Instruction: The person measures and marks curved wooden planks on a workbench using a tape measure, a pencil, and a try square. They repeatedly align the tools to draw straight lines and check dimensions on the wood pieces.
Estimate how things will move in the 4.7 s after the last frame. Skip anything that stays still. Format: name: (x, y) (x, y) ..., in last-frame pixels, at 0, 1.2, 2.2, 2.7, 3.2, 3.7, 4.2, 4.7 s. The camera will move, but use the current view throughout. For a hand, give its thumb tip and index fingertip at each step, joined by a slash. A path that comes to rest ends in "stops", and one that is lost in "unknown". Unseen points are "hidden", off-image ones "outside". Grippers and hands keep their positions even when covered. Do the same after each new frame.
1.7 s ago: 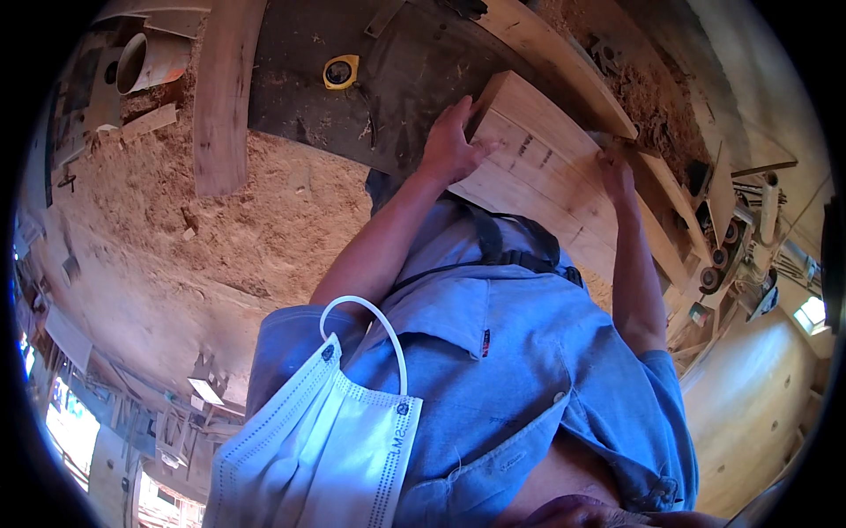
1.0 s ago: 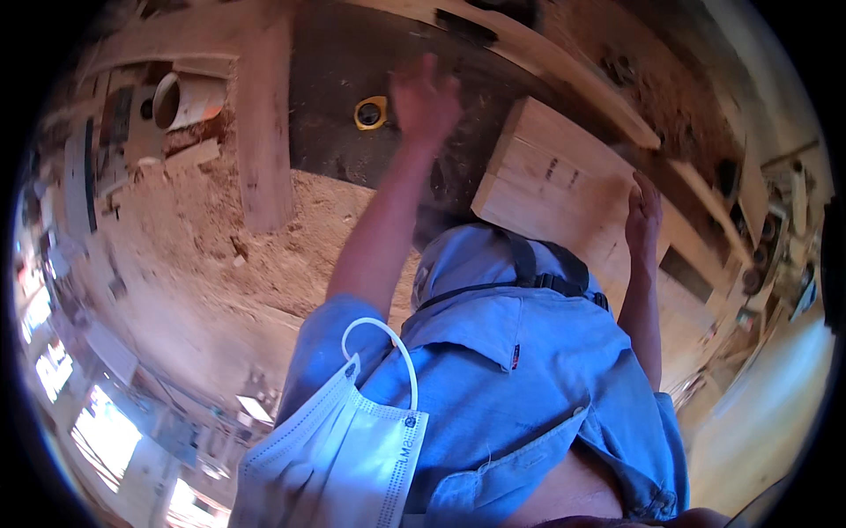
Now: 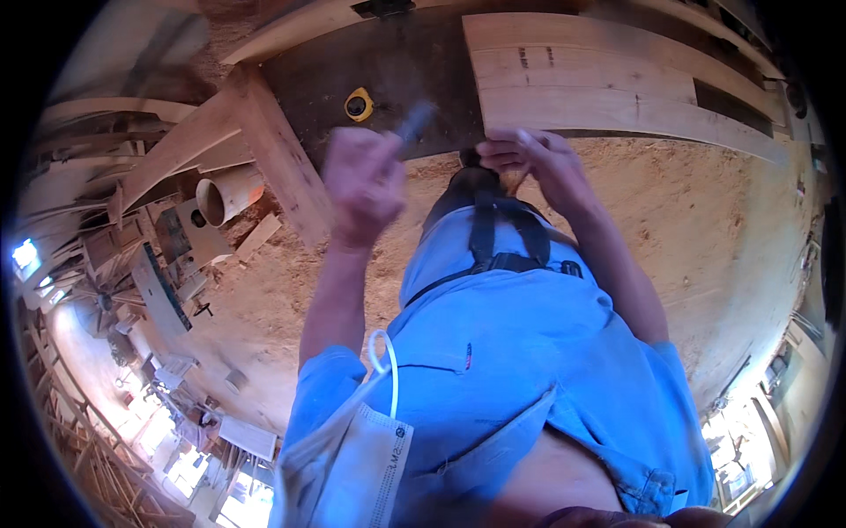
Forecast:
metal try square: (411, 128) (485, 112) stops
red pencil: hidden (499, 204) (493, 201) stops
left hand: (396, 154)/(398, 143) (478, 78)/(481, 86) (477, 82)/(483, 91) (475, 61)/(480, 76) (476, 61)/(483, 75) (476, 63)/(481, 78) (477, 72)/(480, 88) (473, 81)/(481, 83)
right hand: (518, 134)/(493, 138) (498, 160)/(494, 157) (494, 162)/(489, 163) stops

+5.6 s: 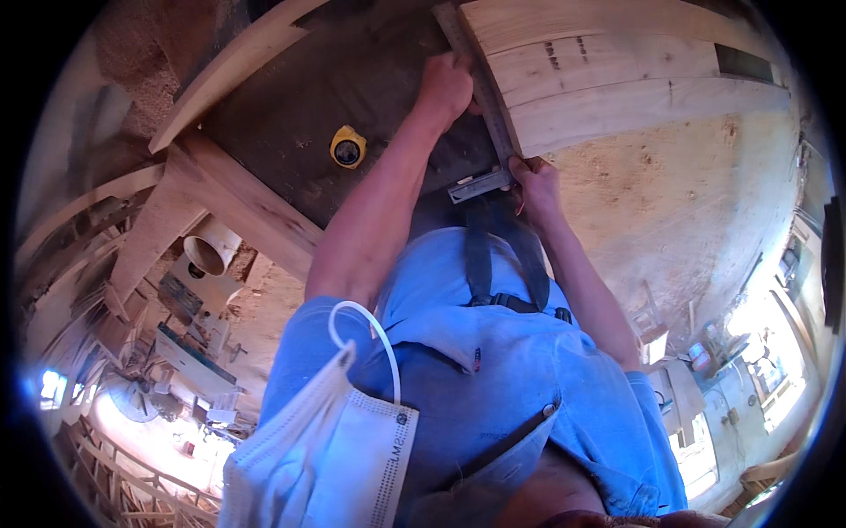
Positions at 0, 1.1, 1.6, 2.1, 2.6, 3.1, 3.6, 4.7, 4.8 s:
metal try square: (490, 112) (492, 108) (462, 127) (660, 153) (689, 173) (716, 130) (739, 62) (795, 121) (794, 119)
red pencil: (518, 207) (520, 202) (544, 216) (628, 236) (655, 213) (697, 167) hidden (797, 129) (796, 125)
left hand: (471, 58)/(479, 71) (476, 62)/(482, 71) (458, 128)/(467, 134) (654, 164)/(648, 165) (511, 81)/(466, 42) (521, 103)/(467, 68) (727, 104)/(735, 88) (790, 135)/(795, 132) (790, 135)/(793, 132)
right hand: (511, 157)/(505, 165) (510, 156)/(505, 160) (528, 173)/(517, 172) (647, 203)/(630, 195) (664, 189)/(660, 181) (700, 143)/(692, 140) (756, 109)/(745, 99) (797, 120)/(788, 111) unknown

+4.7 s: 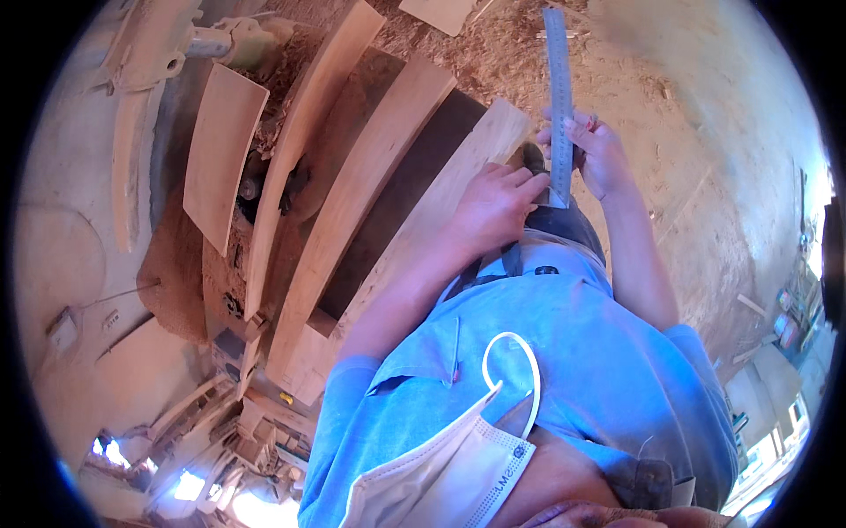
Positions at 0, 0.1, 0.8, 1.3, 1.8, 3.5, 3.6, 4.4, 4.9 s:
metal try square: (560, 132) (564, 121) (387, 248) (333, 411) (313, 398) (293, 388) stops
red pencil: (592, 125) (591, 113) (447, 315) (379, 396) hidden hidden hidden hidden hidden
left hand: (532, 211)/(547, 184) (541, 203)/(553, 177) (488, 290)/(450, 271) (363, 419)/(360, 411) (329, 399)/(327, 394) (320, 399)/(313, 395) stops
right hand: (568, 116)/(547, 117) (571, 106)/(547, 106) (399, 256)/(384, 248) (344, 399)/(342, 392) (343, 402)/(333, 404) (321, 390)/(306, 393) stops

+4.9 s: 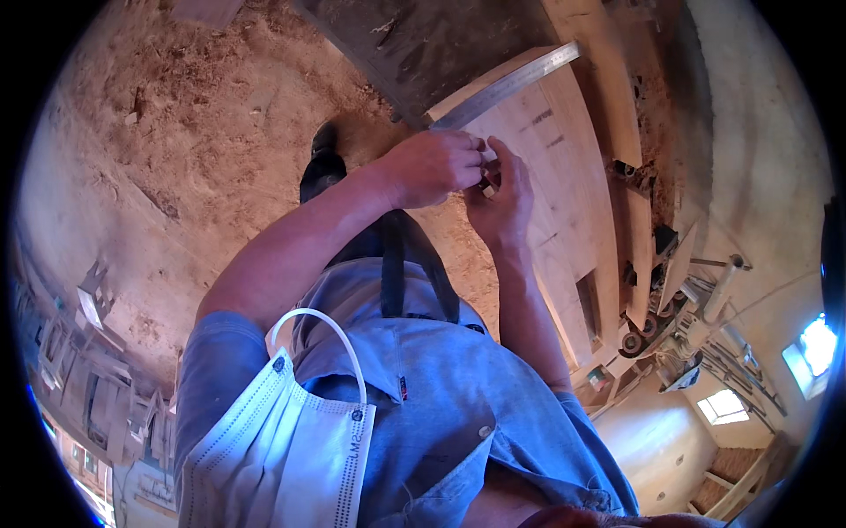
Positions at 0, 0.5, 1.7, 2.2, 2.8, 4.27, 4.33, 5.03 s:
metal try square: (489, 95) (491, 93) (471, 80) (458, 105) (491, 70) (483, 79) stops
left hand: (460, 179)/(473, 178) (459, 180)/(477, 178) (420, 111)/(420, 102) (436, 110)/(436, 98) (456, 86)/(462, 81) (461, 88)/(450, 90) stops
right hand: (475, 180)/(490, 141) (473, 180)/(491, 140) (537, 41)/(521, 30) (463, 85)/(467, 85) (600, 97)/(597, 83) (586, 135)/(587, 125) stops

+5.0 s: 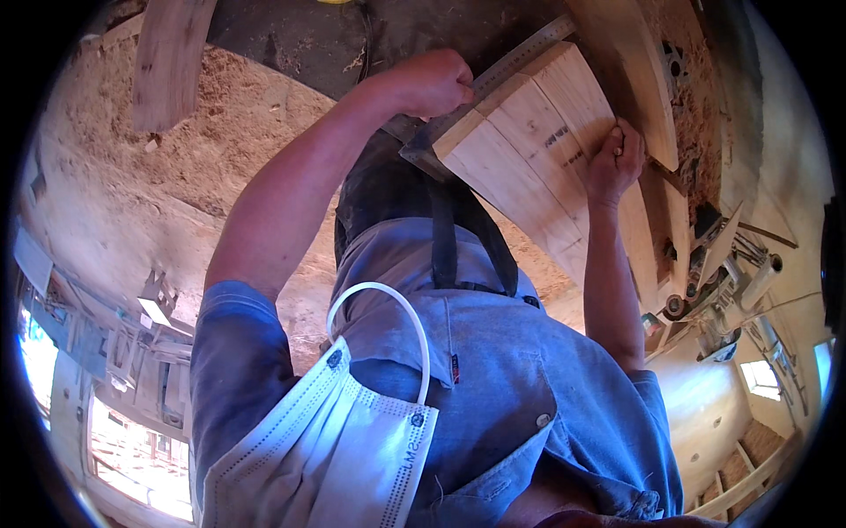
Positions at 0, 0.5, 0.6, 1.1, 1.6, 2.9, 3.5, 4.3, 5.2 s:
metal try square: (484, 84) (491, 78) (491, 79) (491, 79) (488, 80) (492, 76) (486, 79) (488, 243) (563, 149)
left hand: (472, 96)/(458, 103) (470, 99)/(458, 102) (470, 99)/(457, 100) (463, 101)/(451, 102) (466, 102)/(446, 109) (467, 98)/(446, 103) (473, 96)/(455, 101) (442, 219)/(451, 218) (577, 98)/(603, 82)
right hand: (617, 129)/(617, 118) (614, 130)/(615, 118) (615, 131)/(616, 120) (612, 135)/(614, 121) (612, 133)/(614, 122) (609, 124)/(611, 119) (613, 122)/(613, 117) (523, 264)/(530, 254) (504, 216)/(493, 206)

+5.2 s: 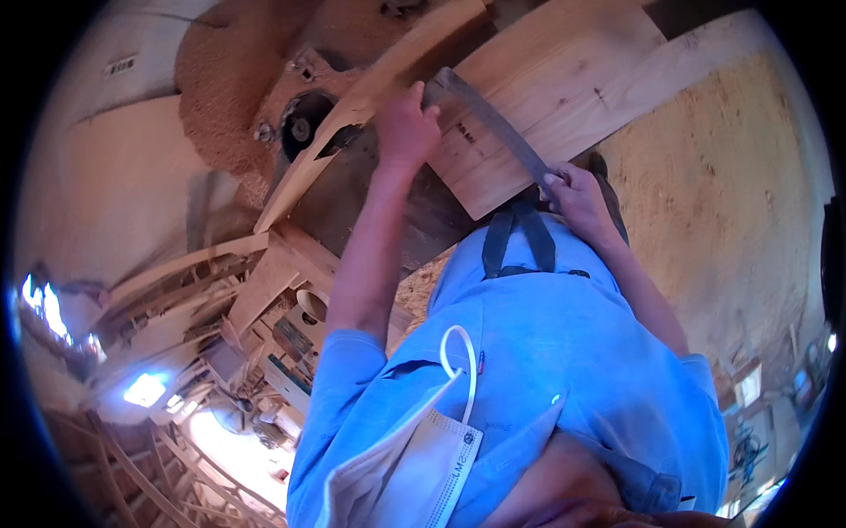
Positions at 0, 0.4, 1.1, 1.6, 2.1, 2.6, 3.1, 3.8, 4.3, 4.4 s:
red pencil: hidden (580, 216) (601, 205) (585, 203) (561, 166) (542, 145) (525, 121) (568, 156) (492, 78) (488, 77)
left hand: (438, 110)/(421, 86) (432, 93)/(421, 74) stops
right hand: (549, 176)/(543, 181) (574, 206)/(569, 202) (617, 192)/(596, 180) (611, 197)/(586, 197) (570, 186)/(565, 177) (542, 153)/(543, 134) (526, 131)/(521, 117) (573, 166)/(563, 155) (500, 91)/(493, 73) (495, 90)/(487, 73)

